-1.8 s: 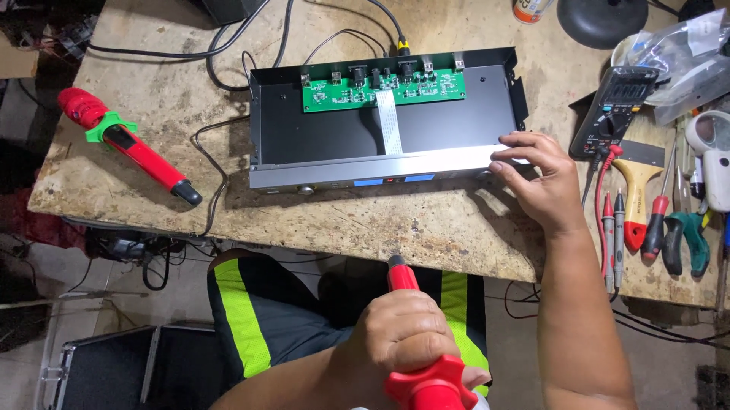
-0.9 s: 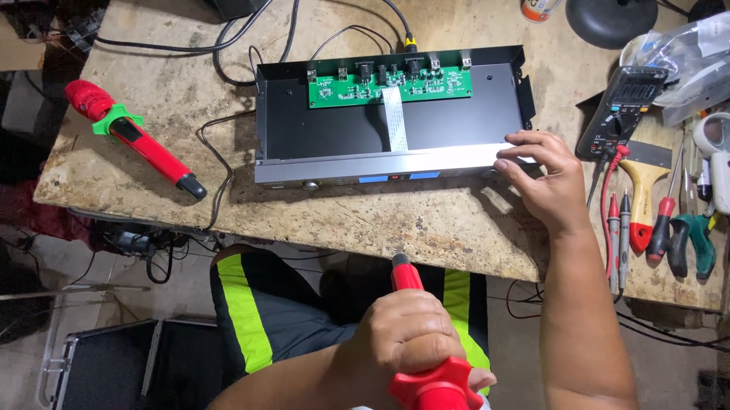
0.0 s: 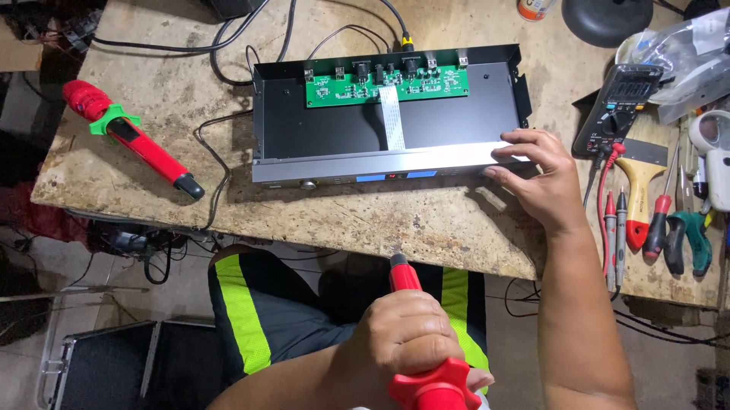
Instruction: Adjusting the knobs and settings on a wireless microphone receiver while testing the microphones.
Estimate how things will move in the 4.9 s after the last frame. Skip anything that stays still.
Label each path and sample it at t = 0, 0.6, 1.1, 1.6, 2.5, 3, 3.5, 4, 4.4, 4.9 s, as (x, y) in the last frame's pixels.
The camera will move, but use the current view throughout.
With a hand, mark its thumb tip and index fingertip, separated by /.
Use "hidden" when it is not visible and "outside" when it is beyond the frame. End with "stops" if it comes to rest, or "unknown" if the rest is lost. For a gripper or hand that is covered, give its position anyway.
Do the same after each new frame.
red microphone with red ring: (421, 342) (417, 343) (416, 347) (427, 349) (437, 353) (423, 359) (432, 352) (436, 335) (426, 340) (383, 368)
left hand: (493, 379)/(455, 363) (491, 385)/(453, 364) (489, 386)/(451, 365) (501, 388)/(461, 368) (509, 399)/(473, 376) (497, 408)/(467, 380) (508, 404)/(471, 373) (509, 384)/(476, 360) (498, 388)/(465, 363) outside/(425, 393)
right hand: (486, 171)/(495, 154) (473, 174)/(495, 154) (469, 176)/(494, 155) (503, 154)/(493, 154) (506, 151)/(496, 150) (506, 147)/(495, 148) (503, 151)/(496, 147) (496, 155)/(496, 149) (478, 163)/(489, 148) (395, 184)/(402, 156)

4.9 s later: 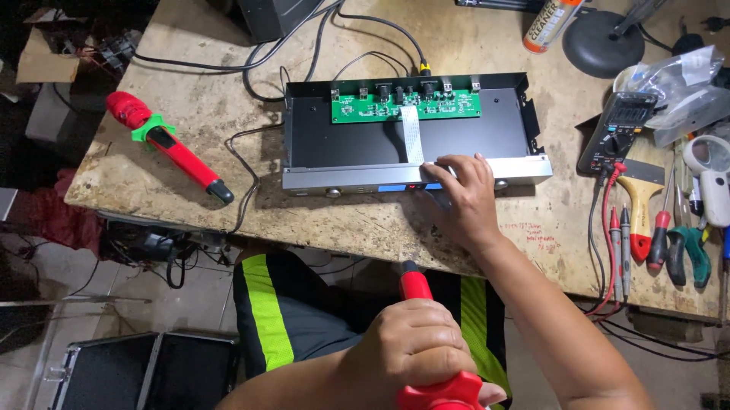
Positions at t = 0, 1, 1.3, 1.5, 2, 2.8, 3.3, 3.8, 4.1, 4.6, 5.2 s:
red microphone with red ring: (429, 348) (348, 355) (348, 351) (350, 348) (346, 344) (342, 343) (351, 342) (372, 342) (364, 339) (252, 320) (95, 269)
left hand: (495, 395)/(468, 371) (408, 401)/(383, 375) (409, 394)/(382, 371) (411, 387)/(383, 367) (404, 380)/(380, 363) (400, 382)/(375, 360) (414, 376)/(383, 359) (435, 379)/(400, 362) (424, 372)/(391, 358) (292, 341)/(286, 329) (134, 266)/(120, 271)
right hand: (418, 193)/(426, 167) (419, 187)/(424, 165) (419, 188)/(424, 166) (416, 192)/(424, 165) (418, 190)/(424, 165) (417, 191)/(422, 166) (417, 192)/(423, 165) (417, 194)/(425, 167) (418, 193)/(425, 167) (424, 195)/(428, 169) (435, 200)/(446, 165)

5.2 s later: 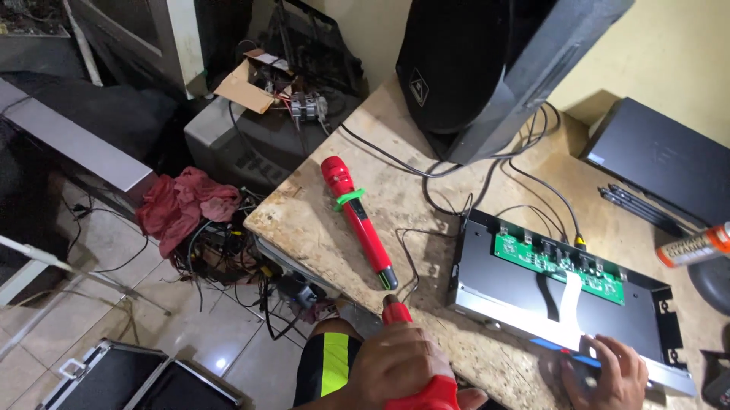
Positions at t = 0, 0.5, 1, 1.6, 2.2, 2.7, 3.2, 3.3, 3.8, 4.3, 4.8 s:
red microphone with red ring: (413, 367) (387, 346) (384, 346) (378, 347) (383, 346) (411, 351) (450, 363) (458, 366) (520, 406) outside outside
left hand: (483, 393)/(443, 381) (454, 359)/(421, 360) (449, 360)/(405, 368) (444, 366)/(375, 367) (445, 365)/(403, 365) (475, 378)/(430, 372) (519, 397)/(479, 388) (527, 402)/(484, 390) outside outside outside

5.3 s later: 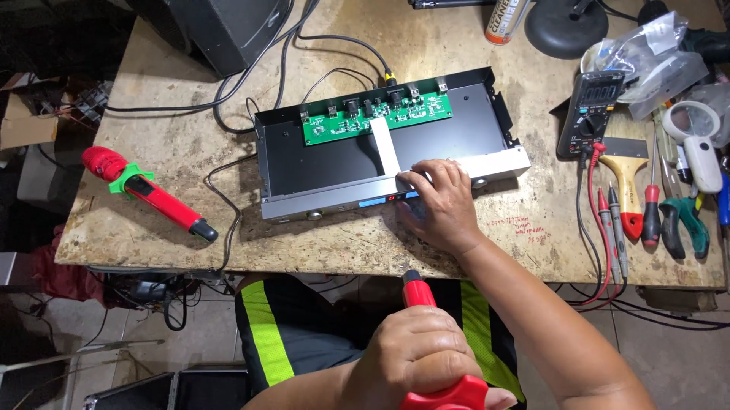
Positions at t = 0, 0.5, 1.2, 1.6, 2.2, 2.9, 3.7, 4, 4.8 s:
red microphone with red ring: (432, 354) (422, 355) (413, 364) (413, 365) (411, 377) (399, 378) (369, 275) (398, 275) (407, 279)
left hand: (509, 400)/(476, 374) (501, 401)/(461, 378) (479, 404)/(457, 385) (490, 404)/(451, 385) outside/(452, 396) (461, 381)/(423, 372) (370, 258)/(387, 260) (402, 261)/(428, 272) (404, 268)/(414, 248)
right hand: (400, 204)/(403, 177) (400, 205)/(403, 176) (399, 204)/(403, 175) (415, 197)/(423, 164) (472, 166)/(474, 155) (471, 167)/(473, 157) (397, 302)/(379, 303) (404, 289)/(392, 292) (413, 299)/(400, 296)

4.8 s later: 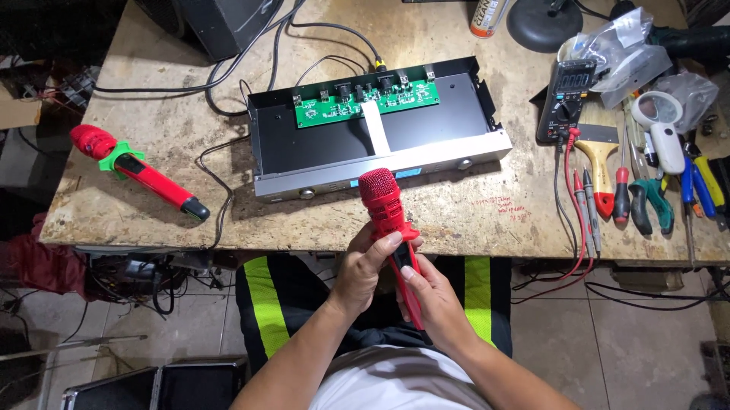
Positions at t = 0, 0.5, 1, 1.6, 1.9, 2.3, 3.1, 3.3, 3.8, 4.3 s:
red microphone with red ring: (399, 251) (397, 252) (397, 253) (394, 253) (376, 269) (276, 287) (62, 223) (75, 192) (120, 139) (141, 142)
red microphone with green ring: (140, 172) (140, 172) (140, 172) (140, 172) (140, 172) (140, 172) (139, 160) (171, 119) (347, 153) (373, 181)
left hand: (397, 236)/(406, 221) (393, 237)/(406, 227) (395, 235)/(405, 225) (380, 233)/(399, 221) (360, 252)/(381, 246) (277, 280)/(274, 255) (51, 191)/(56, 190) (88, 158)/(71, 158) (157, 148)/(131, 131) (171, 158)/(139, 122)
right hand: (405, 270)/(393, 269) (402, 270)/(390, 272) (403, 271)/(388, 265) (382, 290)/(386, 269) (367, 305)/(371, 284) (291, 321)/(291, 298) (143, 190)/(173, 171) (177, 166)/(199, 138) (340, 193)/(356, 175) (361, 214)/(379, 200)

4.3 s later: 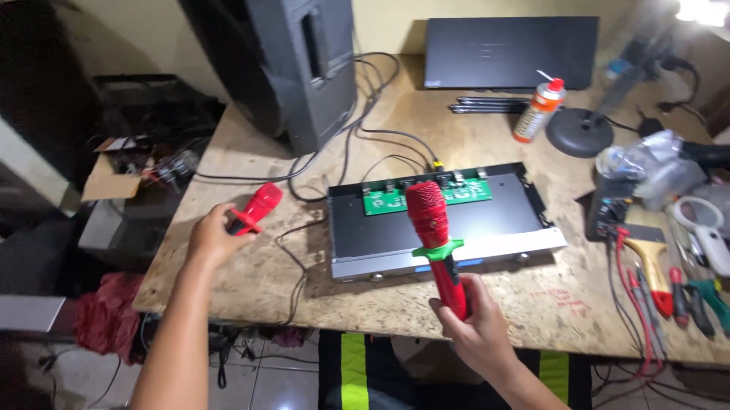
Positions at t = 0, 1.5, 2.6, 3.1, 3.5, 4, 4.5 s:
red microphone with red ring: (237, 225) (253, 240) stops
red microphone with green ring: (446, 273) (472, 403) (484, 406) stops
left hand: (254, 238)/(232, 206) outside outside/(507, 401) outside/(506, 397) stops
right hand: (433, 303)/(448, 290) outside/(505, 378) (533, 368)/(514, 336) stops

